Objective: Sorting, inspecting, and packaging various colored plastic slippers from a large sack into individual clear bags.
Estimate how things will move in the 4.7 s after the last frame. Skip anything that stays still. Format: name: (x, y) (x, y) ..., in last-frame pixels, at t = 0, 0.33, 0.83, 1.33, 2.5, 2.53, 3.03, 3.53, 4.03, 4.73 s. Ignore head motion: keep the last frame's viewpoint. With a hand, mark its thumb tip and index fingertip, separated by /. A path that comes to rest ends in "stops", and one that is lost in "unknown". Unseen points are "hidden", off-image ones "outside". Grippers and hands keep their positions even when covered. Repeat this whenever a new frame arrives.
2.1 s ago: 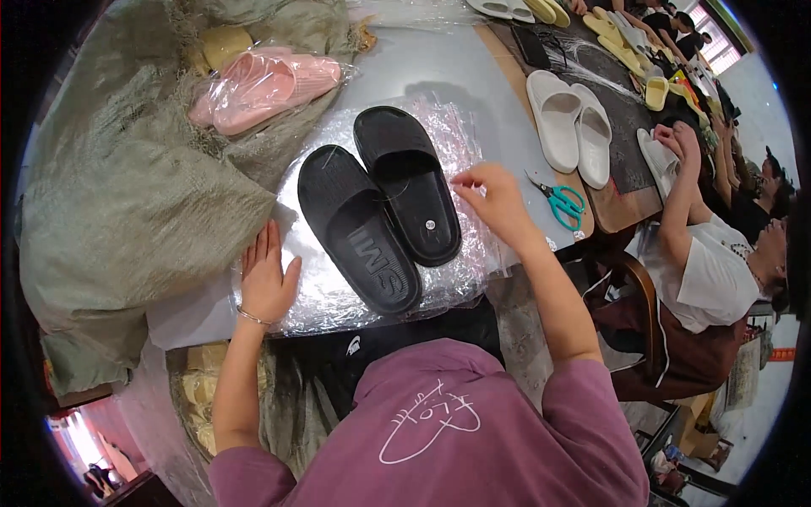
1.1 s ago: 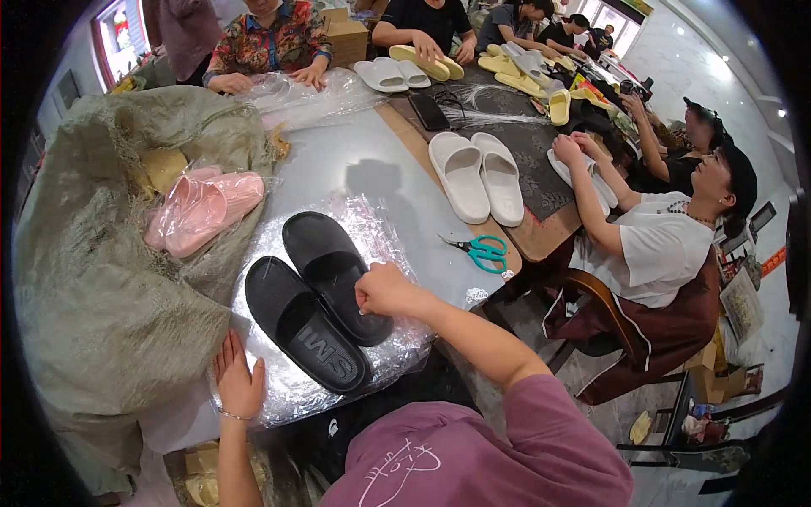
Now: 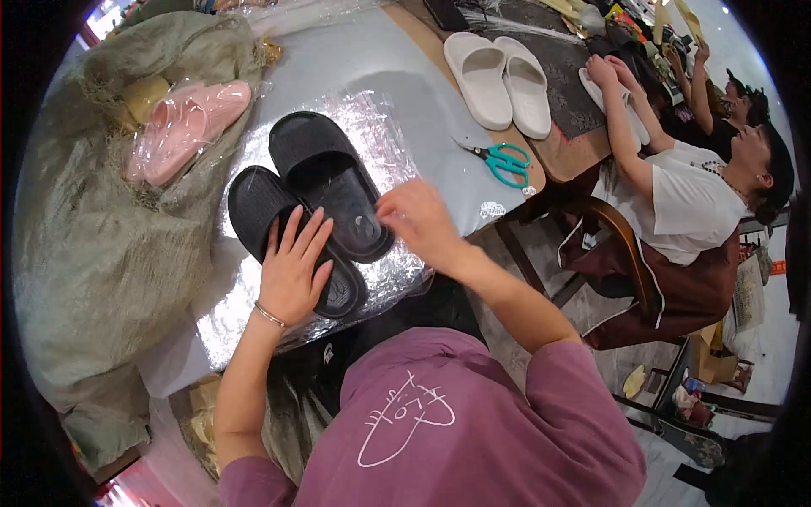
pair of black slippers with lettered insoles: (313, 209) (313, 209) (313, 209) (342, 180) (479, 60) stops
pair of pink slippers: (186, 128) (186, 128) (186, 128) (186, 128) (176, 132) (180, 129) (143, 151) (283, 238) stops
clear plastic bag: (188, 127) (188, 127) (188, 127) (188, 127) (180, 128) (184, 125) (205, 101) (299, 219) (312, 218) (309, 227)
small round white sticker: (379, 213) (492, 209) hidden hidden hidden hidden hidden hidden hidden hidden
right hand: (389, 221)/(387, 212) (492, 212)/(495, 211) (369, 191)/(377, 169) (339, 171)/(342, 157) (170, 151)/(175, 131) (172, 150)/(180, 133) outside/(213, 4) (394, 105)/(400, 87) (427, 155)/(424, 133) (344, 166)/(325, 183)

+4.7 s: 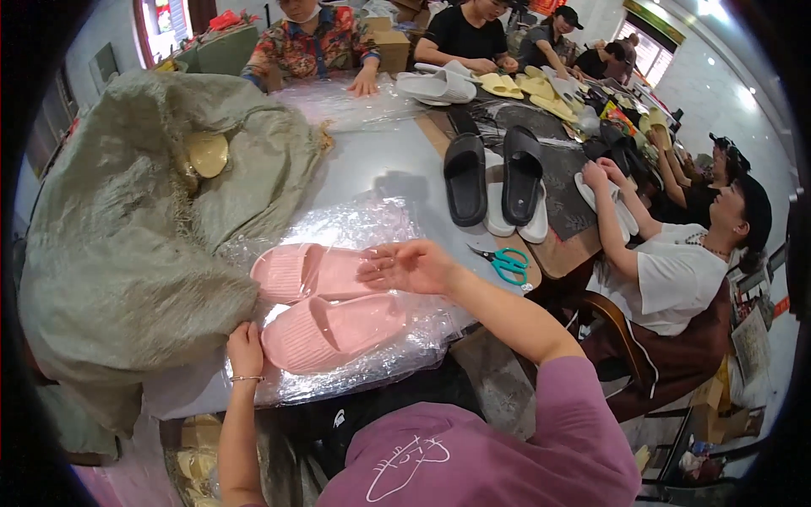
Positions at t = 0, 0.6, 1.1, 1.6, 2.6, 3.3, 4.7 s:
pair of pink slippers: (329, 305) (322, 307) (426, 273) (334, 276) (397, 267) (400, 270) (389, 261)
clear plastic bag: (345, 302) (333, 301) (323, 300) (254, 264) (332, 290) (306, 291) (327, 295)
left hand: (253, 323)/(254, 330) (251, 323)/(251, 329) (241, 322)/(241, 324) (296, 351)/(283, 321) (296, 352)/(275, 315) (224, 252)/(207, 238) (281, 366)/(262, 333)
right hand: (388, 255)/(371, 266) (321, 317)/(307, 300) (449, 265)/(430, 258) (395, 282)/(374, 254) (401, 266)/(400, 256) (405, 267)/(401, 254) (445, 268)/(444, 262)

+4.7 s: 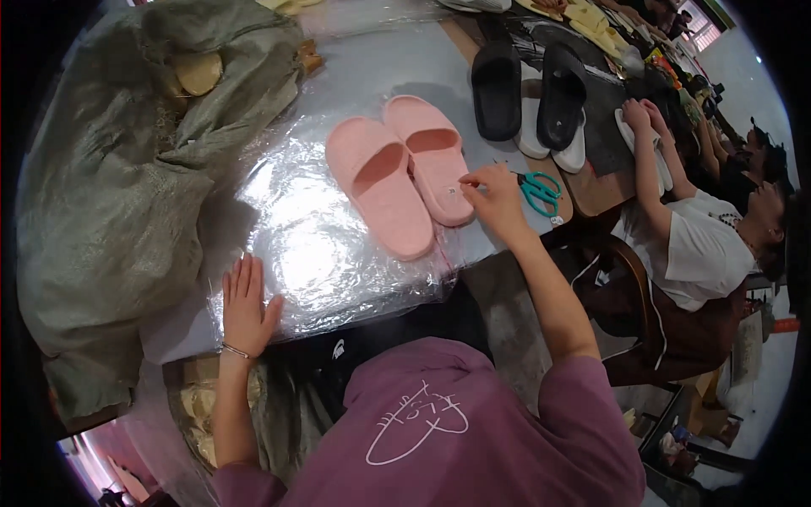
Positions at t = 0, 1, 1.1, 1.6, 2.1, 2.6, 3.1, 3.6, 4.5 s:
pair of pink slippers: (402, 174) (402, 174) (402, 174) (402, 174) (396, 169) (533, 67) (462, 56) (445, 85) (445, 85)
large green woven sack: (139, 190) (139, 190) (139, 190) (139, 190) (139, 190) (139, 190) (139, 190) (139, 190) (124, 182)
small round white sticker: (452, 190) (454, 196) (457, 198) (520, 231) hidden hidden hidden hidden hidden
right hand: (467, 188)/(467, 181) (458, 199)/(462, 194) (461, 204)/(466, 199) (516, 231)/(524, 229) (396, 161)/(406, 155) (525, 55)/(535, 55) (451, 43)/(460, 42) (380, 118)/(376, 87) (329, 244)/(317, 203)

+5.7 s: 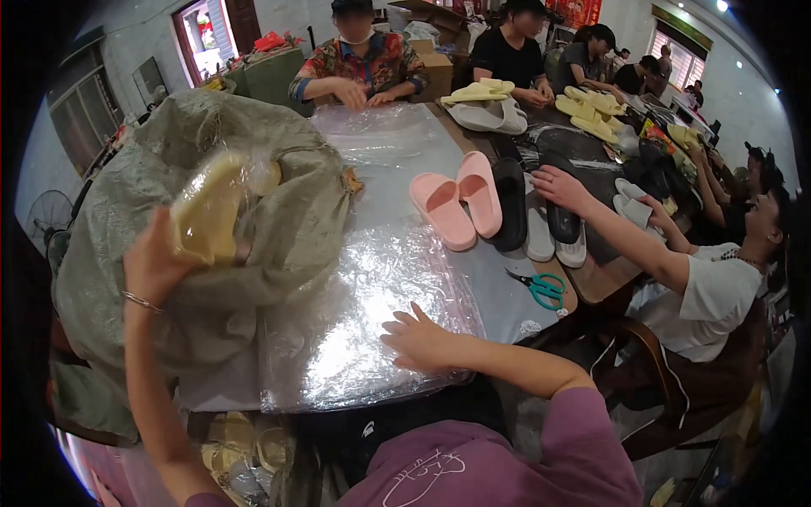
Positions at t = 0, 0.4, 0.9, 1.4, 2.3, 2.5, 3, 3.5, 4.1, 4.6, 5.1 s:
pair of yellow slippers: (213, 209) (335, 192) (370, 311) (370, 311) (502, 273) (535, 228) (401, 323) (429, 309) (428, 309) (388, 330) (412, 306)
clear plastic bag with red-edged label: (223, 203) (346, 205) (385, 311) (386, 317) (376, 323) (378, 323) (378, 323) (363, 324) (360, 330) stops
left hand: (196, 262)/(168, 215) (258, 224)/(260, 132) (319, 278)/(325, 235) (321, 349)/(305, 315) (329, 364)/(308, 330) (330, 367)/(311, 329) (325, 375)/(303, 336) (306, 278)/(299, 287) (320, 381)/(313, 349) (308, 375)/(297, 338) (316, 337)/(303, 308)
right hand: (398, 365)/(384, 338) (397, 362)/(388, 334) (420, 376)/(421, 349) (462, 264)/(470, 261) (514, 267)/(514, 258) (547, 241)/(546, 221) (406, 325)/(409, 319) (444, 309)/(442, 297) (444, 307)/(439, 294) (393, 329)/(399, 323) (407, 309)/(413, 304)

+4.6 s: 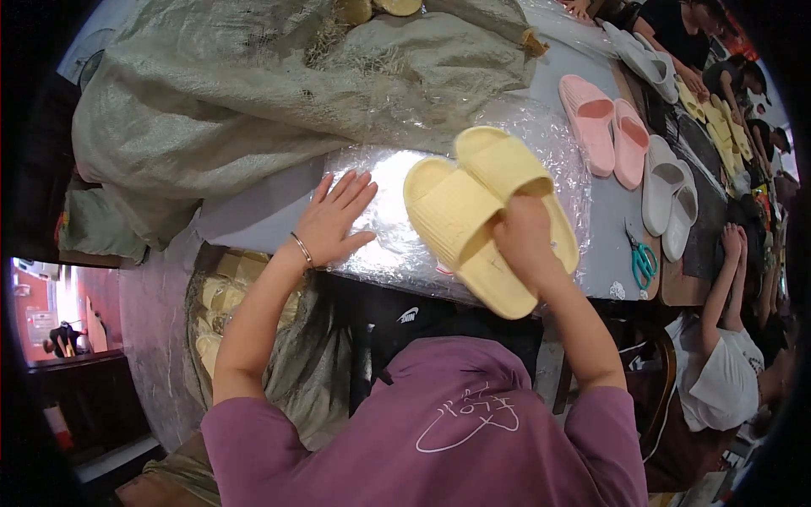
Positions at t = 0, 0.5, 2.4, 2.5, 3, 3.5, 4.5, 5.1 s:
pair of yellow slippers: (492, 218) (529, 204) (685, 184) stops
pair of black ribbed slippers: hidden hidden hidden hidden hidden (263, 78) (572, 126) (550, 122)
clear plastic bag: hidden hidden hidden hidden hidden (266, 73) (563, 130) (550, 126)
left hand: (371, 235)/(374, 187) (396, 193)/(393, 153) (218, 59)/(226, 49) (215, 60)/(223, 50) (229, 79)/(234, 58) (236, 116)/(233, 95) (551, 106)/(585, 81) (393, 216)/(408, 181)
right hand: (495, 220)/(503, 216) (517, 205)/(525, 202) (520, 243)/(519, 233) (521, 244)/(519, 233) (501, 272)/(504, 227) (484, 279)/(483, 226) (478, 270)/(478, 218) (553, 173)/(527, 168)

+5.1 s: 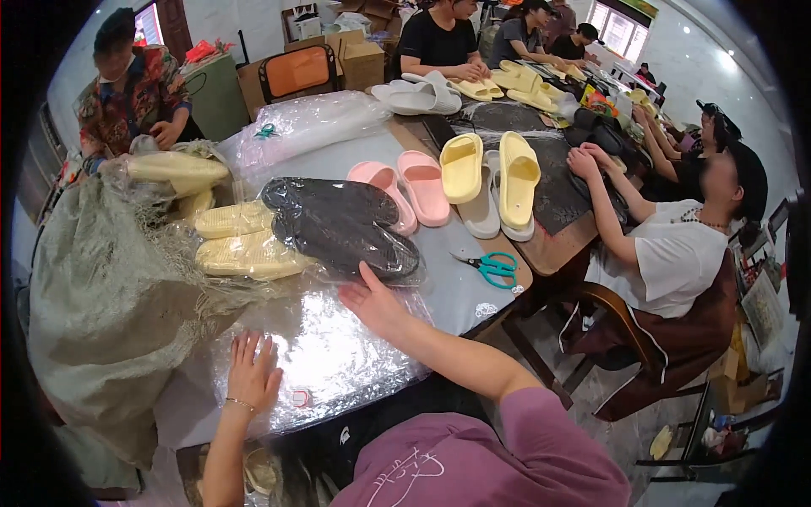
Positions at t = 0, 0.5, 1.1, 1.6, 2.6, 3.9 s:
pair of black ribbed slippers: (340, 228) (401, 175) (326, 328) (326, 328) (314, 332) (459, 261)
clear plastic bag: (342, 231) (396, 180) (321, 320) (323, 326) (314, 323) (291, 318)
left hand: (276, 372)/(269, 342) (282, 368)/(270, 336) (226, 336)/(243, 329) (238, 332)/(248, 335) (226, 334)/(234, 339) (210, 342)/(208, 338)
right hand: (364, 265)/(349, 274) (425, 201)/(438, 184) (349, 365)/(332, 339) (347, 307)/(361, 307) (332, 327)/(321, 304) (455, 249)/(461, 232)

